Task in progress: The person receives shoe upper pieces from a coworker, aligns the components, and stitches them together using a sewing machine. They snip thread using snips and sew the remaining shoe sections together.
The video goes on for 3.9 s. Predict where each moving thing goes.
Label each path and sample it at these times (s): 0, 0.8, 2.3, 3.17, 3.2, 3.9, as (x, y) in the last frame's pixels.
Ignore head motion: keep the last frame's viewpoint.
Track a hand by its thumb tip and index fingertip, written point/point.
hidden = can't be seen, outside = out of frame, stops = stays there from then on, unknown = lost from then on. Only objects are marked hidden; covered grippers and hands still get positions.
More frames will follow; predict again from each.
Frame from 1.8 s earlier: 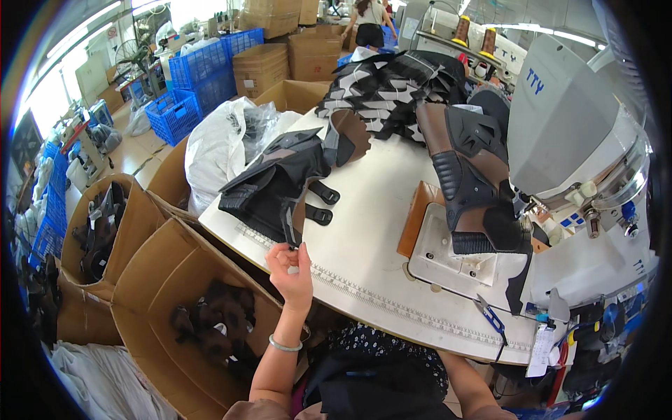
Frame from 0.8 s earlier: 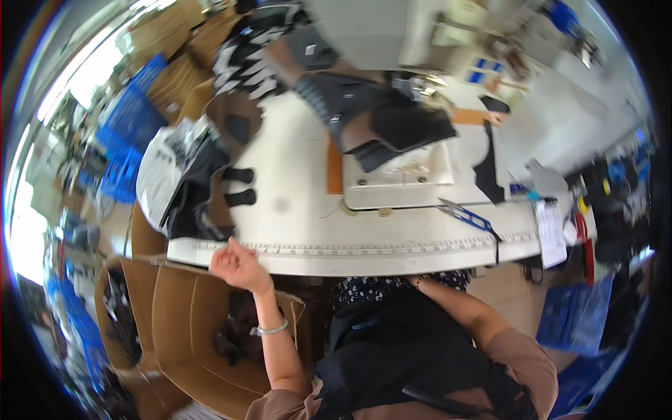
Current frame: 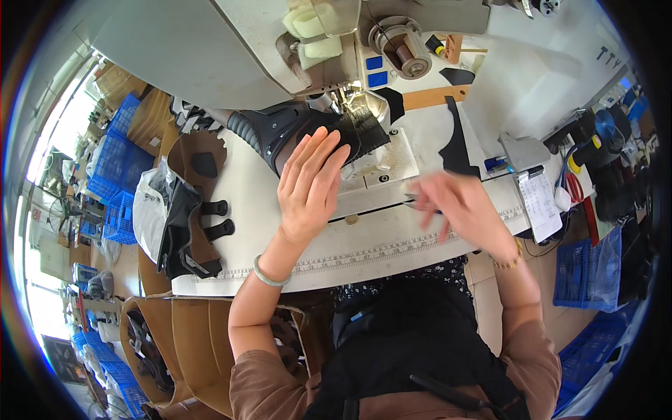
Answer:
brown and black boot upper: (294, 128) (288, 133) (261, 117) (287, 123) (288, 124) (281, 127)
blue thread snips: (418, 199) (407, 199) (437, 206) stops
left hand: (337, 164)/(344, 145) (343, 159)/(349, 147) (367, 156)/(357, 140) (336, 146)/(347, 138) (335, 146)/(347, 139) (337, 147)/(342, 135)
right hand: (424, 187)/(417, 204) (377, 123)/(376, 162) (386, 150)/(378, 127) (379, 147)/(377, 123) (379, 148)/(378, 123) (373, 133)/(382, 120)

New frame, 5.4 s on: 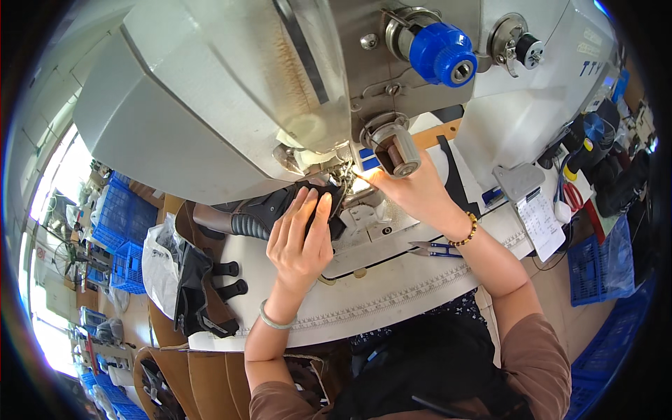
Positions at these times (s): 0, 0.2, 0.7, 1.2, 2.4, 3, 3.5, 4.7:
brown and black boot upper: (265, 212) (264, 214) (252, 235) (263, 247) (271, 255) (292, 276) (289, 271) (285, 267)
left hand: (317, 213)/(325, 195) (320, 214)/(326, 196) (339, 217)/(325, 200) (341, 220)/(310, 177) (343, 224)/(313, 186) (347, 219)/(326, 190) (347, 223)/(323, 199) (345, 195)/(333, 202)
right hand: (367, 175)/(371, 164) (369, 170)/(369, 158) (387, 197)/(390, 174) (334, 239)/(331, 245) (339, 241)/(333, 238) (359, 231)/(352, 242) (351, 240)/(348, 244) (345, 238)/(350, 241)

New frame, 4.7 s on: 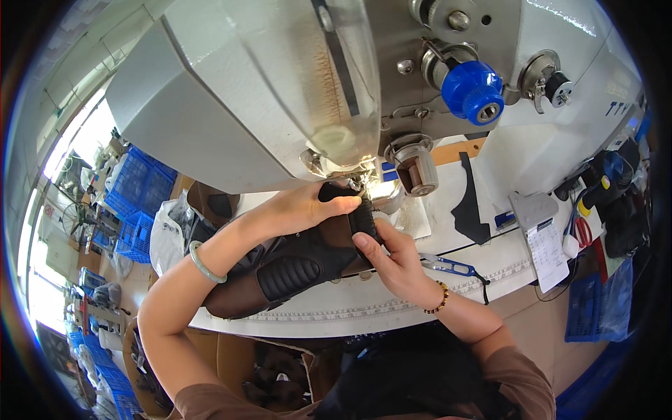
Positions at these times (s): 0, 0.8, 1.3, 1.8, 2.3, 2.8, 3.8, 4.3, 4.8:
brown and black boot upper: (294, 260) (300, 264) (308, 272) (343, 291) (364, 293) (362, 291) (351, 296) (335, 291) (321, 285)
left hand: (362, 200)/(349, 203) (348, 207)/(342, 198) (346, 210)/(342, 195) (356, 215)/(354, 208) (362, 214)/(358, 207) (361, 213)/(352, 204) (361, 214)/(336, 208) (356, 202)/(331, 198) (340, 197)/(333, 200)
right hand: (357, 240)/(361, 244) (367, 224)/(356, 240) (386, 231)/(372, 238) (395, 204)/(385, 212) (397, 193)/(404, 172) (401, 193)/(428, 186) (406, 205)/(431, 189) (398, 200)/(426, 188) (396, 199)/(426, 195)

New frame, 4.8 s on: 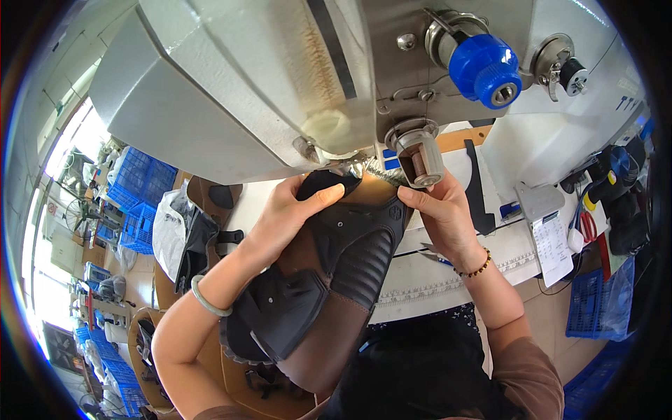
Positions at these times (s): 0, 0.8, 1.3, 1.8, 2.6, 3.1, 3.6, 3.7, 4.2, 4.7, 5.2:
brown and black boot upper: (320, 278) (291, 236) (286, 239) (284, 222) (281, 224) (286, 230) (277, 226) (276, 227) (284, 245) stops
left hand: (340, 187)/(334, 190) (268, 164)/(261, 152) (197, 311)/(202, 282) (204, 286)/(195, 271) (354, 235)/(352, 207) (362, 239)/(360, 211) (357, 232)/(360, 205) (356, 232)/(358, 206) (353, 234)/(350, 209) (355, 235)/(356, 209) (362, 229)/(357, 210)
right hand: (399, 189)/(430, 186) (383, 206)/(408, 217) (365, 255)/(361, 230) (383, 226)/(375, 202) (369, 224)/(364, 211) (379, 224)/(375, 213) (373, 233)/(372, 217) (371, 242)/(372, 225) (376, 229)/(361, 219) (372, 225)/(360, 204) (376, 225)/(363, 213)

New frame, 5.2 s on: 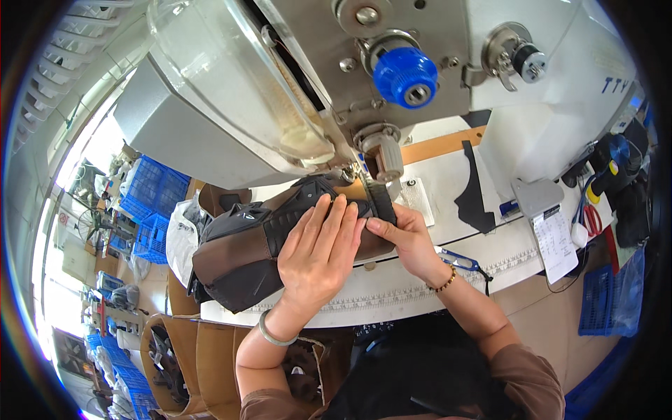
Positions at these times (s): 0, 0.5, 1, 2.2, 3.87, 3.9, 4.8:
brown and black boot upper: (286, 239) (281, 234) (315, 254) (312, 247) (314, 247) (314, 247) (323, 245)
left hand: (355, 226)/(350, 208) (352, 220)/(346, 204) (342, 209)/(337, 196) (354, 217)/(351, 206) (384, 279)/(364, 215) (385, 278)/(364, 215) (262, 265)/(253, 256)
right hand: (370, 223)/(359, 213) (368, 220)/(359, 209) (406, 237)/(391, 274) (377, 229)/(366, 215) (379, 234)/(362, 213) stops

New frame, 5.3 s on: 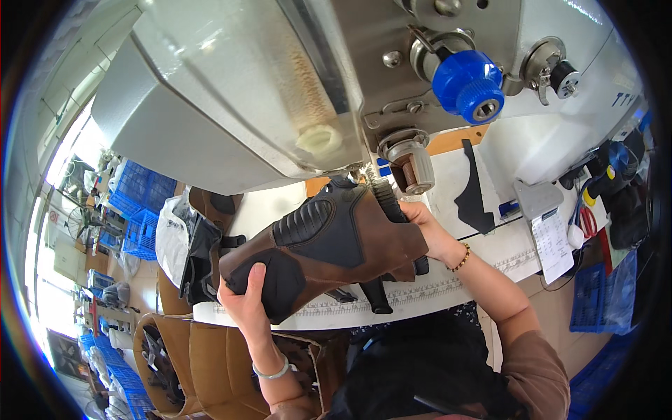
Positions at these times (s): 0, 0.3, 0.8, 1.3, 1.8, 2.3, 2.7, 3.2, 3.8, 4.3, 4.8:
brown and black boot upper: (320, 247) (318, 244) (316, 241) (313, 237) (315, 233) (316, 235) (315, 231) (314, 229) (315, 227) (309, 236) (310, 233)
left hand: (255, 264)/(245, 253) (255, 253)/(248, 246) (254, 242)/(251, 238) (250, 225)/(251, 222) (249, 223)/(252, 222) (248, 227)/(251, 225) (247, 218)/(244, 221) (249, 217)/(240, 221) (268, 221)/(237, 215) (389, 239)/(377, 210) (392, 236)/(383, 207)
right hand: (382, 237)/(366, 217) (383, 233)/(370, 207) (383, 234)/(368, 210) (385, 233)/(371, 206) (383, 230)/(369, 204) (387, 226)/(373, 202) (385, 224)/(373, 200) (381, 233)/(371, 204) (385, 229)/(377, 201) (383, 228)/(369, 208) (385, 236)/(374, 211)

